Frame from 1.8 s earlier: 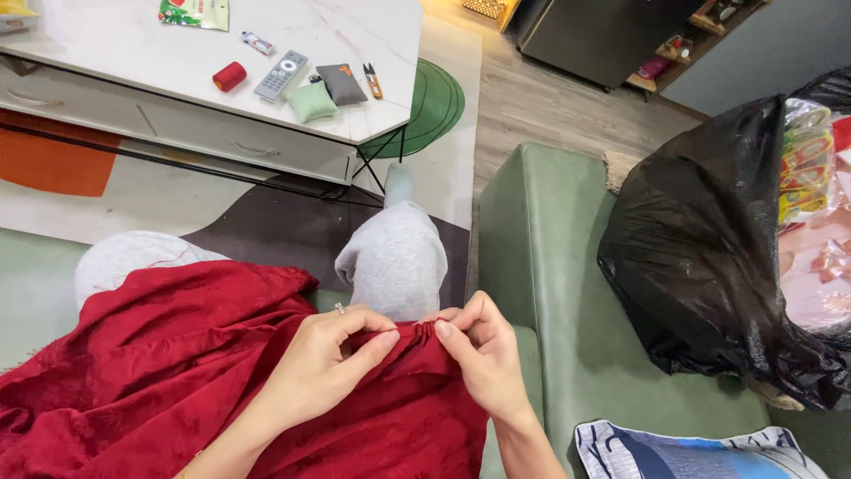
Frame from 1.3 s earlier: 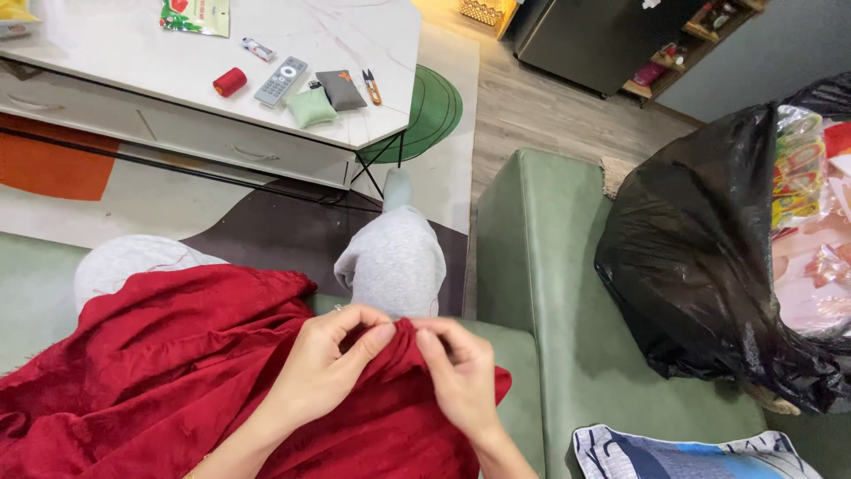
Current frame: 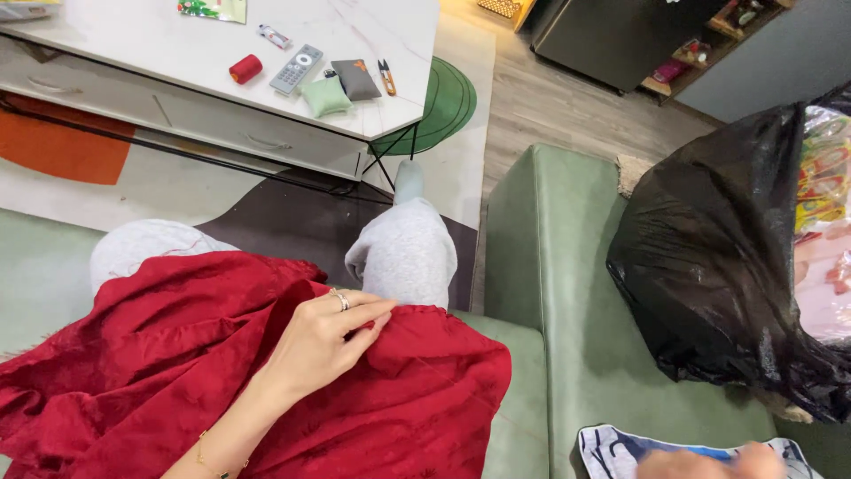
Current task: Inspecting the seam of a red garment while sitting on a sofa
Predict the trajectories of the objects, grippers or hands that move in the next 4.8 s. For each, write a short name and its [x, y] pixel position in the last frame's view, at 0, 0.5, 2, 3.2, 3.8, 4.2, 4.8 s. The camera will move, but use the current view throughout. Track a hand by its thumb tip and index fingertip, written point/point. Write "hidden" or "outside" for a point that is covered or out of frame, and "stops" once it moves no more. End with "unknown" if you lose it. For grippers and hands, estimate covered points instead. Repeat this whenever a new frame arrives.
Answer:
red satin garment: [253, 366] [253, 366] [297, 367] [264, 349] [272, 383] [279, 375] [287, 375]
sewing needle with thread: hidden hidden hidden hidden [391, 278] [381, 280] [434, 290]
left hand: [383, 318]/[394, 305] [365, 313]/[391, 296] [177, 329]/[208, 289] [355, 280]/[372, 264] [354, 275]/[353, 260] [344, 271]/[352, 267] [364, 257]/[373, 259]

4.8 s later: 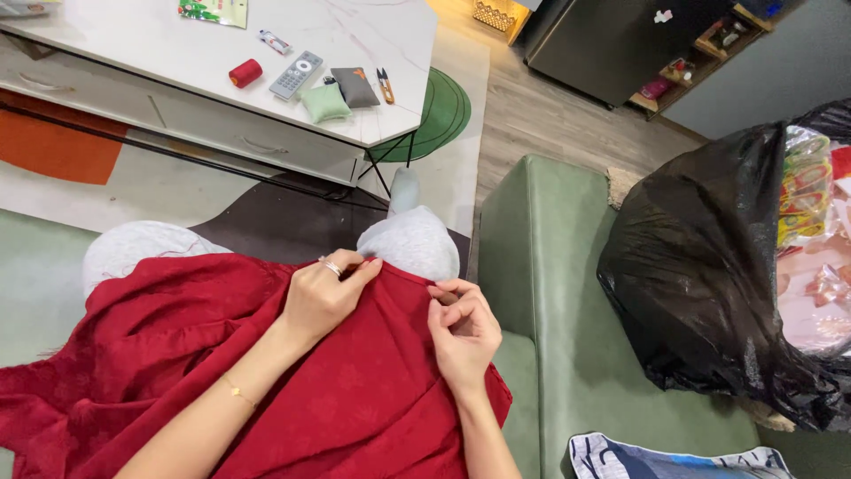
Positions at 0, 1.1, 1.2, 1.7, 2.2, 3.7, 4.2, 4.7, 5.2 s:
red satin garment: [286, 382] [288, 375] [291, 375] [256, 360] [255, 359] [296, 385] [293, 372] [295, 369] [273, 347]
sewing needle with thread: [433, 298] [400, 276] [397, 277] hidden hidden hidden hidden hidden hidden
left hand: [364, 264]/[373, 267] [380, 267]/[370, 270] [380, 266]/[371, 270] [399, 302]/[392, 300] [418, 339]/[423, 338] [399, 278]/[402, 264] [387, 284]/[399, 274] [399, 270]/[401, 272] [427, 275]/[415, 264]
right hand: [434, 299]/[445, 325] [414, 280]/[409, 279] [408, 279]/[405, 277] [415, 289]/[409, 289] [439, 329]/[461, 348] [468, 294]/[484, 302] [466, 305]/[481, 312] [469, 299]/[484, 308] [457, 304]/[472, 309]

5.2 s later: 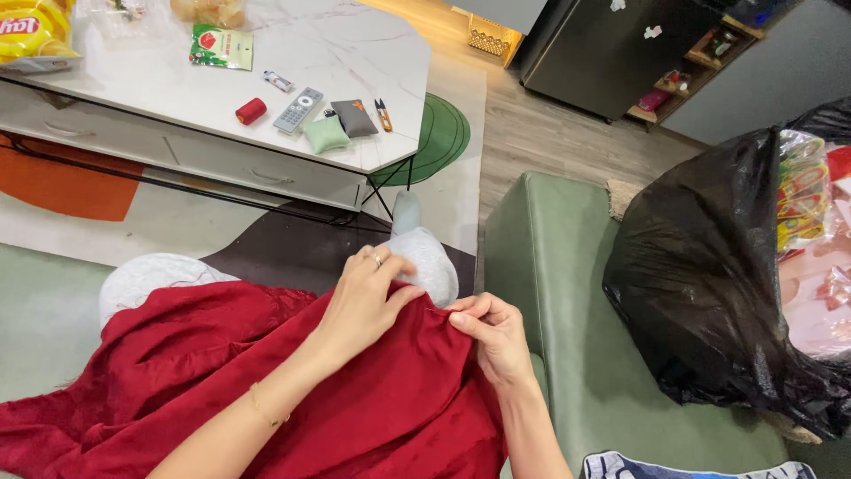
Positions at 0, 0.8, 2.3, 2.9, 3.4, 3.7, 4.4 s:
red satin garment: [273, 366] [265, 381] [262, 374] [289, 393] [294, 391] [301, 399] [264, 384]
left hand: [420, 289]/[409, 280] [410, 334]/[403, 343] [398, 308]/[404, 292] [396, 301]/[400, 296] [412, 285]/[400, 286] [424, 288]/[414, 276] [409, 339]/[412, 346]
right hand: [452, 317]/[468, 322] [450, 334]/[474, 345] [466, 310]/[481, 322] [462, 313]/[478, 325] [464, 305]/[479, 317] [447, 313]/[463, 320] [450, 327]/[467, 342]

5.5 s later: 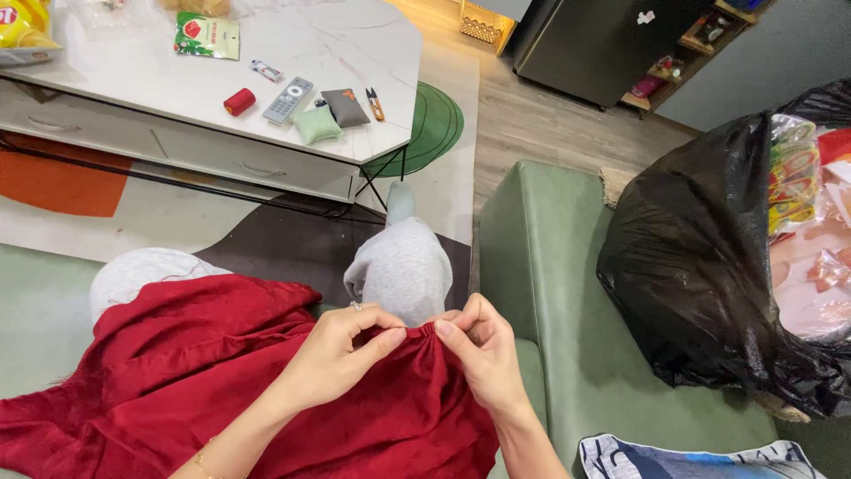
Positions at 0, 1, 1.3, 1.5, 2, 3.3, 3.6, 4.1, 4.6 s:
red satin garment: [259, 377] [244, 380] [248, 371] [246, 371] [262, 371] [245, 372] [236, 368] [277, 397] [256, 369]
sewing needle with thread: [420, 327] hidden hidden hidden hidden hidden [400, 292] [414, 290] [425, 286]
left hand: [402, 334]/[405, 342] [418, 359]/[427, 323] [392, 312]/[396, 304] [381, 307]/[392, 301] [411, 360]/[421, 337] [364, 297]/[363, 281] [346, 298]/[357, 286] [347, 289]/[356, 291] [372, 284]/[375, 279]
right hand: [439, 323]/[461, 336] [468, 354]/[458, 358] [649, 433]/[646, 438] [715, 415]/[714, 416] [449, 365]/[456, 367] [426, 285]/[425, 280] [409, 293]/[407, 289] [421, 294]/[442, 300] [435, 294]/[441, 294]

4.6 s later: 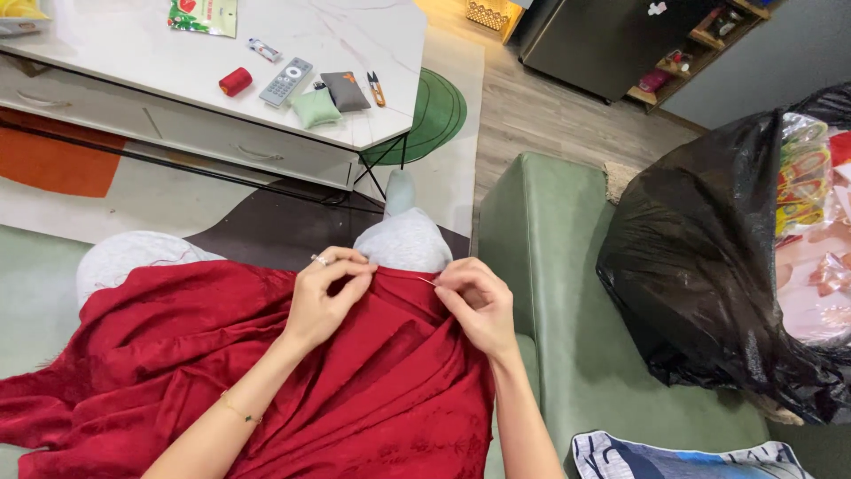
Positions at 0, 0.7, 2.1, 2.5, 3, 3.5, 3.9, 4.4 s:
red satin garment: [250, 359] [243, 360] [261, 366] [258, 363] [245, 352] [293, 378] [292, 373] [251, 355]
sewing needle with thread: [425, 279] [398, 275] hidden hidden hidden hidden hidden hidden
left hand: [371, 275]/[374, 270] [375, 276]/[368, 281] [409, 313]/[419, 316] [383, 291]/[401, 283] [384, 274]/[392, 262] [386, 271]/[396, 270] [408, 265]/[396, 262] [413, 286]/[411, 288]
right hand: [435, 288]/[442, 287] [416, 278]/[407, 278] [445, 307]/[467, 317] [448, 292]/[467, 301] [461, 281]/[478, 292] [461, 280]/[479, 293] [460, 280]/[477, 290] [452, 289]/[465, 299]

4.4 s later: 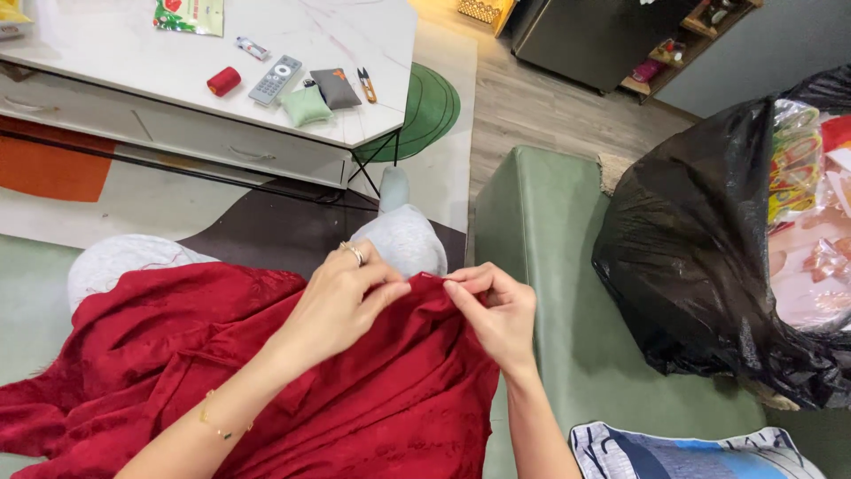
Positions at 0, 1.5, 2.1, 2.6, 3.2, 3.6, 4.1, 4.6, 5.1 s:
red satin garment: [242, 357] [243, 361] [280, 377] [282, 376] [285, 381] [247, 361] [247, 363] [249, 362] [257, 365]
left hand: [405, 283]/[402, 285] [381, 304]/[399, 296] [374, 273]/[386, 264] [387, 262]/[391, 260] [411, 264]/[408, 260] [413, 299]/[416, 302] [403, 299]/[404, 300] [404, 303]/[412, 303] [414, 307]/[413, 312]
right hand: [444, 285]/[457, 295] [440, 295]/[461, 302] [457, 277]/[473, 288] [461, 272]/[475, 283] [449, 282]/[464, 289] [435, 289]/[446, 300] [446, 292]/[461, 300] [445, 294]/[459, 302] [417, 314]/[421, 298]

